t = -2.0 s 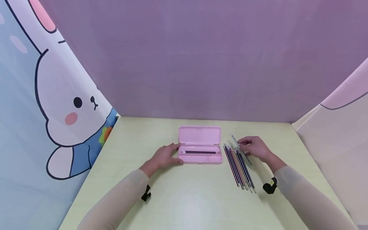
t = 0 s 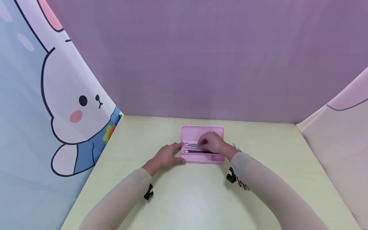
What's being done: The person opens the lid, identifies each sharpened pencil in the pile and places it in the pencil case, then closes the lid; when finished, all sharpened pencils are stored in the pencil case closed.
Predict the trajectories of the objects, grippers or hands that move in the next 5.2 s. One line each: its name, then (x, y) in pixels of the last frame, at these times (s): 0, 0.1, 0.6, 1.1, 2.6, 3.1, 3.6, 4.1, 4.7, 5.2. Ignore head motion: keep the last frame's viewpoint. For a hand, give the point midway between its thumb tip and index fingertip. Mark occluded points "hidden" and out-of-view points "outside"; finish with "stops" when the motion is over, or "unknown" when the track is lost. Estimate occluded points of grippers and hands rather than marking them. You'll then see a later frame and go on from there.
right hand: (199, 147) (199, 148) (198, 149) (199, 148) (243, 146) (243, 151) (243, 153) (244, 154) (245, 154) (244, 150)

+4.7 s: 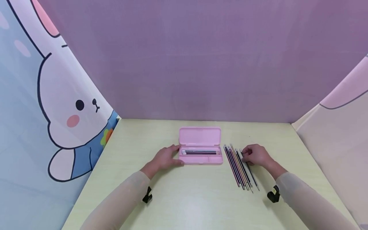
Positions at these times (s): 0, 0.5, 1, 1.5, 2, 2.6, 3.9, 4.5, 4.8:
dark blue pencil: (250, 170) (252, 166) (232, 148) (208, 141) (202, 142) (200, 148) stops
right hand: (242, 157) (241, 153) (221, 140) (197, 135) (192, 138) (190, 147) (200, 142) (232, 144) (239, 152)

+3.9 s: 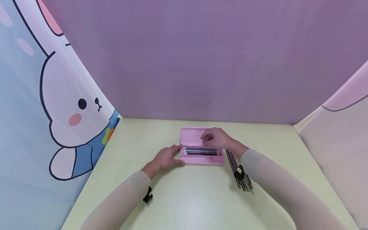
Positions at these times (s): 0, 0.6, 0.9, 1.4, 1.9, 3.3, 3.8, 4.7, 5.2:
black pencil: hidden (245, 169) (245, 169) (245, 169) (246, 169) (244, 156) (217, 146) (203, 150) (202, 151)
right hand: (201, 142) (234, 145) (241, 153) (242, 160) (242, 161) (236, 149) (212, 145) (196, 148) (195, 150)

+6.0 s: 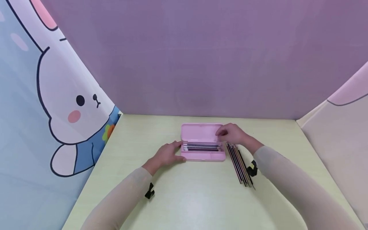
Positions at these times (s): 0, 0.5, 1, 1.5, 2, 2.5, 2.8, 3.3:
black pencil: (246, 167) (246, 167) (246, 167) (248, 168) (248, 166) (252, 162) (249, 155) (231, 143)
right hand: (216, 138) (236, 145) (239, 153) (240, 155) (243, 155) (242, 151) (239, 145) (221, 136)

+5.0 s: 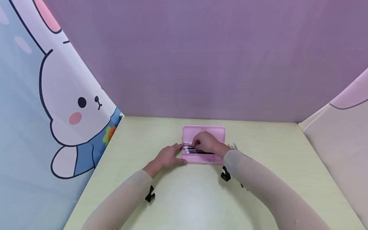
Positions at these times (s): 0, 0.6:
right hand: (193, 148) (202, 143)

